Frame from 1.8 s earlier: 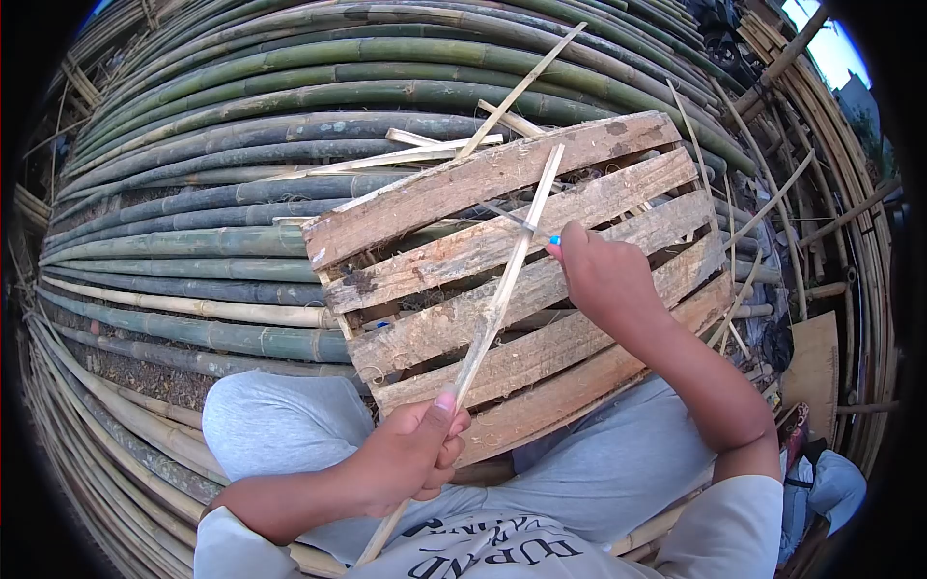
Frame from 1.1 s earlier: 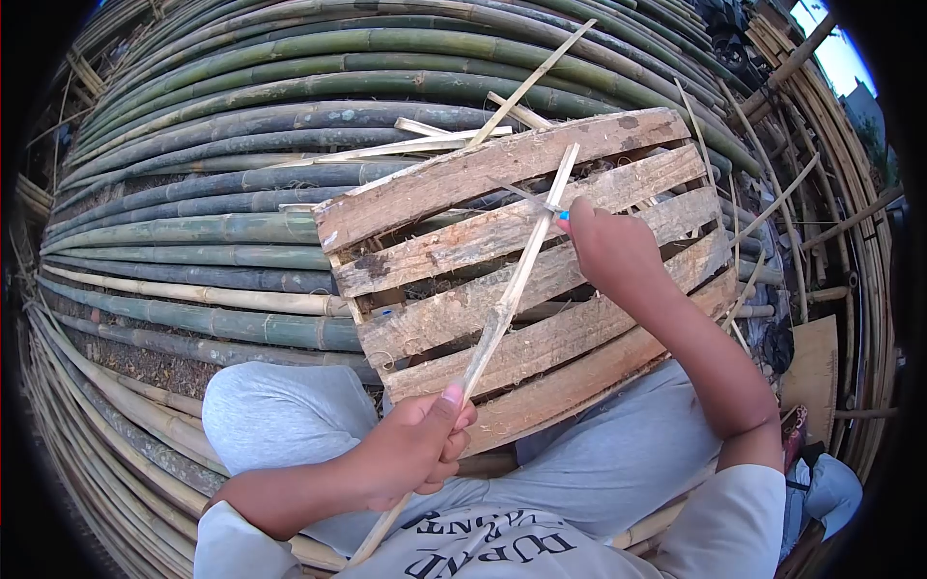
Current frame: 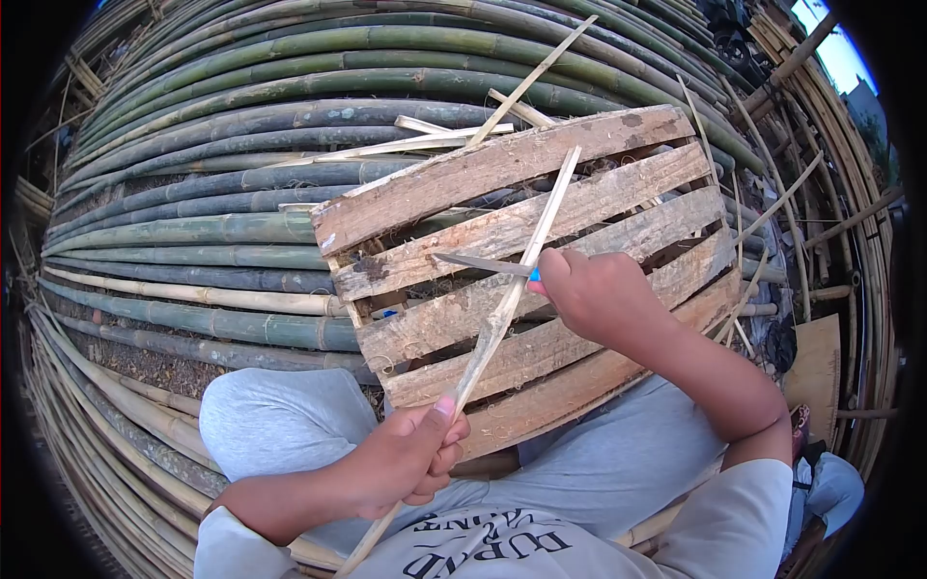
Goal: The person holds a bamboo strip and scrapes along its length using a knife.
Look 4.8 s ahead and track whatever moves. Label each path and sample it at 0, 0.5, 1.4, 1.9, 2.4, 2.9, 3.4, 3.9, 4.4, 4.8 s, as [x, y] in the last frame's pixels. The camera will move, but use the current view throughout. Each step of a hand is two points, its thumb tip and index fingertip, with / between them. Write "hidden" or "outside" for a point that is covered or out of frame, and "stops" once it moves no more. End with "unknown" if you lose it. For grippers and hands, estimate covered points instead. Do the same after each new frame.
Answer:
knife with blue handle: [520, 271] [514, 302] [571, 189] [503, 282] [570, 187] [578, 188] [556, 214] [529, 253] [523, 261] [507, 299]
right hand: [542, 271]/[572, 266] [528, 311]/[562, 300] [567, 215]/[592, 220] [530, 273]/[562, 270] [569, 218]/[593, 224] [579, 207]/[600, 216] [567, 231]/[589, 239] [549, 261]/[576, 265] [547, 271]/[575, 274] [546, 309]/[560, 307]

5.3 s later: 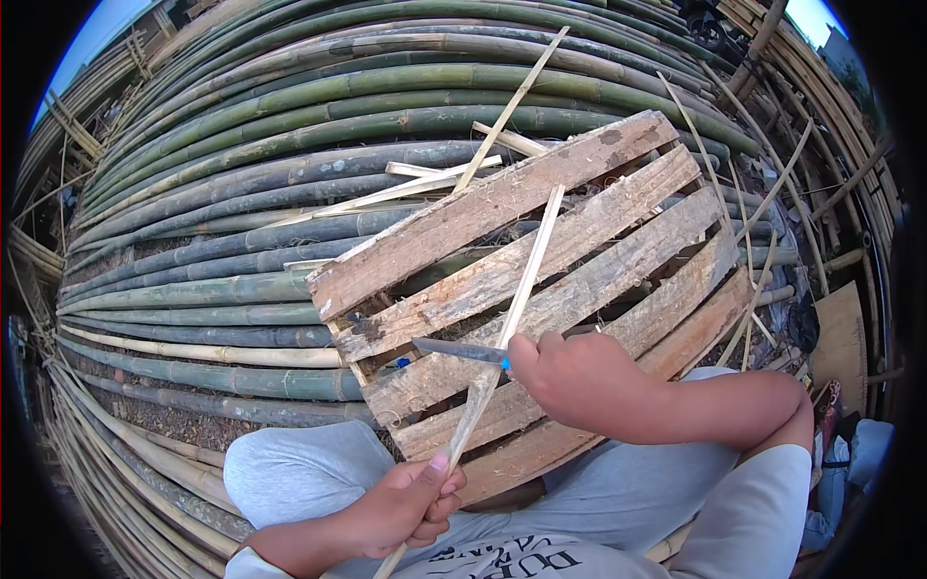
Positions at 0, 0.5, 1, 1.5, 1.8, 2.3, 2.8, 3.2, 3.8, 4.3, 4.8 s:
pale bamboo strip: [481, 389] [485, 376] [486, 376] [493, 364] [498, 376] [495, 380] [498, 390] [501, 383] [496, 389] stops
knife with blue handle: [495, 356] [565, 217] [552, 237] [509, 312] [550, 258] [511, 330] [514, 354] [515, 355] [564, 249] [578, 235] [542, 281]
left hand: [442, 450]/[447, 494] [442, 439]/[444, 483] [446, 443]/[450, 484] [452, 430]/[457, 471] [456, 445]/[459, 488] [455, 448]/[460, 487] [460, 455]/[462, 494] [461, 449]/[465, 489] [456, 453]/[460, 494] [449, 452]/[453, 496] [448, 453]/[451, 496]
right hand: [535, 366]/[547, 361] [584, 234]/[598, 235] [572, 263]/[585, 262] [547, 319]/[556, 319] [582, 276]/[588, 276] [548, 344]/[559, 341] [555, 357]/[565, 353] [555, 367]/[562, 362] [590, 275]/[598, 271] [595, 259]/[602, 257] [578, 294]/[584, 292]

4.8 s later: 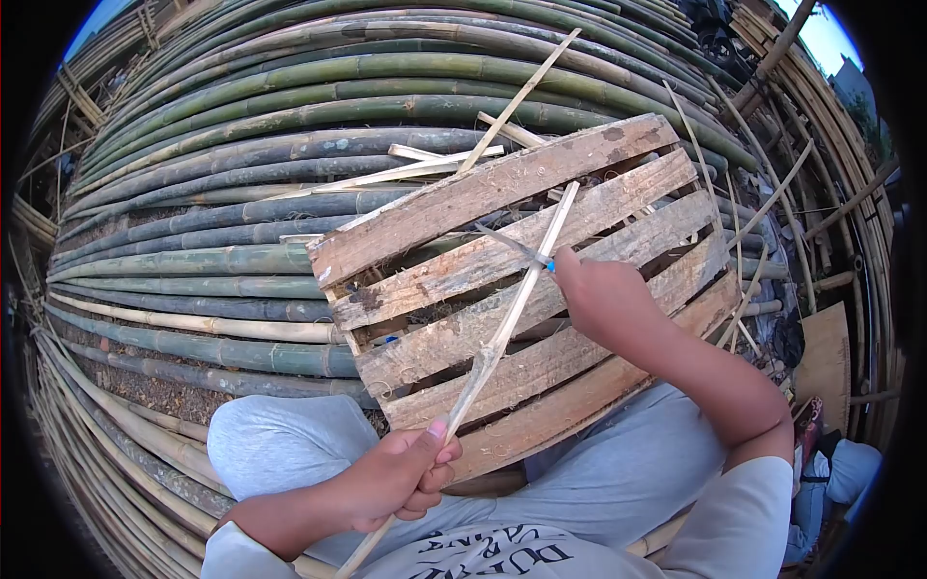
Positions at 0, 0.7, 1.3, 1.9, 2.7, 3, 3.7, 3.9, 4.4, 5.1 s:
pale bamboo strip: [487, 359] [492, 347] [490, 365] [491, 367] [504, 361] [495, 359] [497, 373] [492, 369] [489, 384] [481, 399]
knife with blue handle: [540, 259] [508, 302] [548, 274] [518, 320] [532, 314] [523, 310] [528, 354] [531, 322] [564, 257] [536, 312]
left hand: [442, 419]/[442, 464] [442, 408]/[441, 453] [442, 428]/[442, 474] [448, 428]/[450, 472] [467, 414]/[489, 444] [480, 363]/[494, 401] [490, 382]/[495, 417] [487, 380]/[492, 416] [484, 396]/[487, 434] [472, 408]/[478, 446]
right hand: [574, 274]/[580, 273] [546, 310]/[553, 308] [579, 301]/[585, 297] [560, 323]/[566, 316] [557, 335]/[568, 331] [549, 332]/[557, 322] [541, 337]/[566, 352] [549, 310]/[571, 332] [571, 264]/[588, 288] [552, 287]/[576, 310]

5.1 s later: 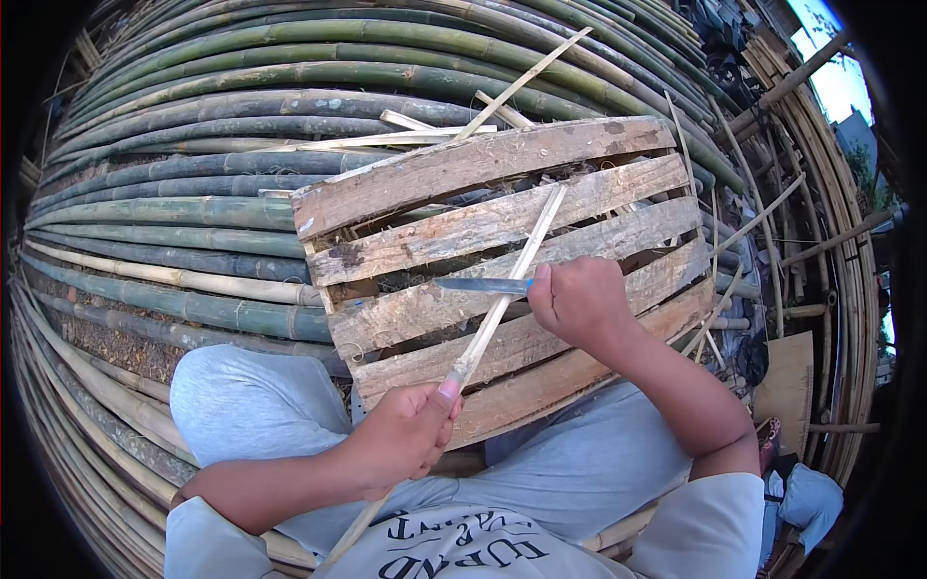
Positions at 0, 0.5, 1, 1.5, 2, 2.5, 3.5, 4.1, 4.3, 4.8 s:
knife with blue handle: [523, 285] [512, 299] [526, 273] [566, 234] [519, 321] [512, 313] [513, 304] [496, 349] [517, 306] [560, 247]
left hand: [453, 376]/[455, 417] [452, 380]/[449, 422] [445, 382]/[442, 423] [443, 386]/[440, 428] [443, 383]/[444, 430] [443, 383]/[442, 432] [449, 388]/[447, 427] [457, 384]/[453, 425] [458, 379]/[455, 420] [461, 386]/[455, 428]
right hand: [543, 262]/[562, 289] [540, 258]/[563, 284] [551, 253]/[568, 282] [572, 244]/[585, 280] [544, 296]/[561, 330] [548, 274]/[562, 309] [533, 294]/[554, 326] [533, 311]/[550, 338] [539, 296]/[555, 323] [567, 253]/[577, 285]

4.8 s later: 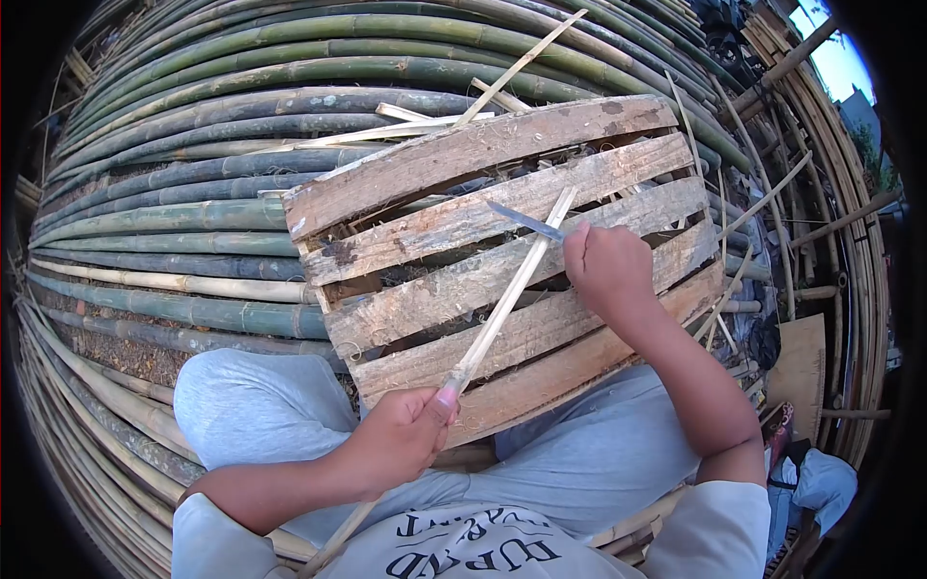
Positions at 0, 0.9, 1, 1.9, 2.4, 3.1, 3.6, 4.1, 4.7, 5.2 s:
pale bamboo strip: [459, 376] [464, 376] [459, 372] [450, 366] [446, 361] [447, 361] [451, 370] [450, 362] [466, 322] [484, 352]
knife with blue handle: [558, 234] [533, 273] [533, 263] [534, 268] [548, 243] [517, 279] [518, 289] [570, 226] [587, 226] [627, 270]
left hand: [455, 385]/[452, 428] [458, 383]/[456, 425] [455, 380]/[452, 422] [445, 377]/[444, 416] [440, 372]/[440, 408] [442, 372]/[442, 409] [445, 379]/[445, 419] [441, 372]/[441, 415] [458, 325]/[446, 367] [478, 354]/[459, 399]
right hand: [566, 241]/[578, 274] [544, 273]/[563, 303] [548, 265]/[565, 296] [552, 256]/[572, 289] [573, 219]/[587, 250] [537, 267]/[555, 295] [525, 297]/[555, 299] [573, 237]/[592, 250] [592, 236]/[611, 247] [628, 281]/[643, 295]

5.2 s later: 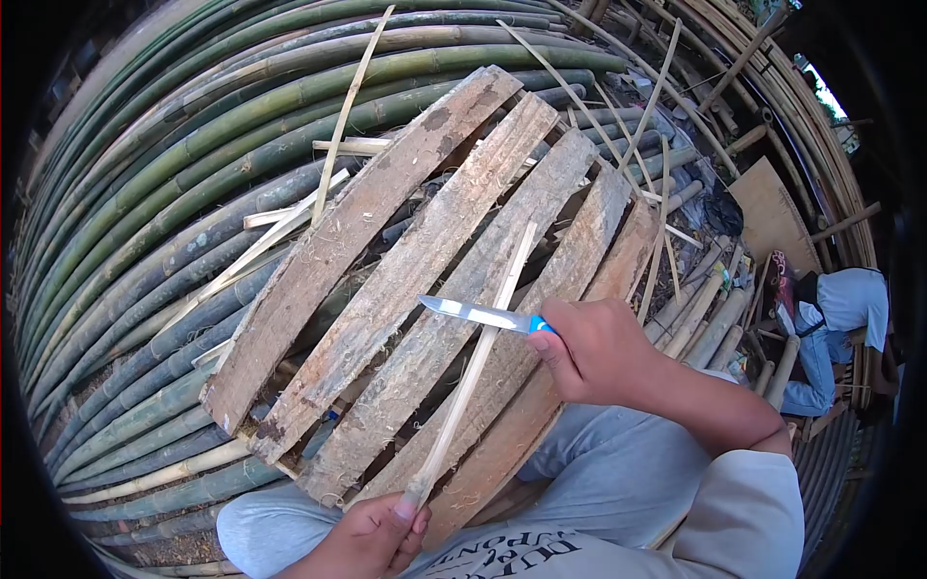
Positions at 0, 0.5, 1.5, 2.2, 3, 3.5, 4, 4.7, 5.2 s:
pale bamboo strip: [420, 485] [428, 526] [426, 484] [439, 482] [415, 475] [421, 478] [425, 477] stops
knife with blue handle: [526, 323] [589, 355] [468, 401] [463, 422] [464, 432] [457, 409] [461, 370] [475, 319] [462, 330]
left hand: [413, 496]/[423, 530] [418, 540]/[431, 566] [423, 491]/[434, 522] [433, 494]/[447, 523] [413, 486]/[426, 516] [419, 490]/[430, 520] [423, 490]/[433, 518] stops
right hand: [530, 340]/[558, 335] [606, 374]/[624, 378] [485, 415]/[522, 395] [485, 406]/[517, 396] [480, 432]/[512, 416] [479, 401]/[513, 392] [476, 374]/[511, 372] [471, 354]/[505, 354] [462, 363]/[498, 359]

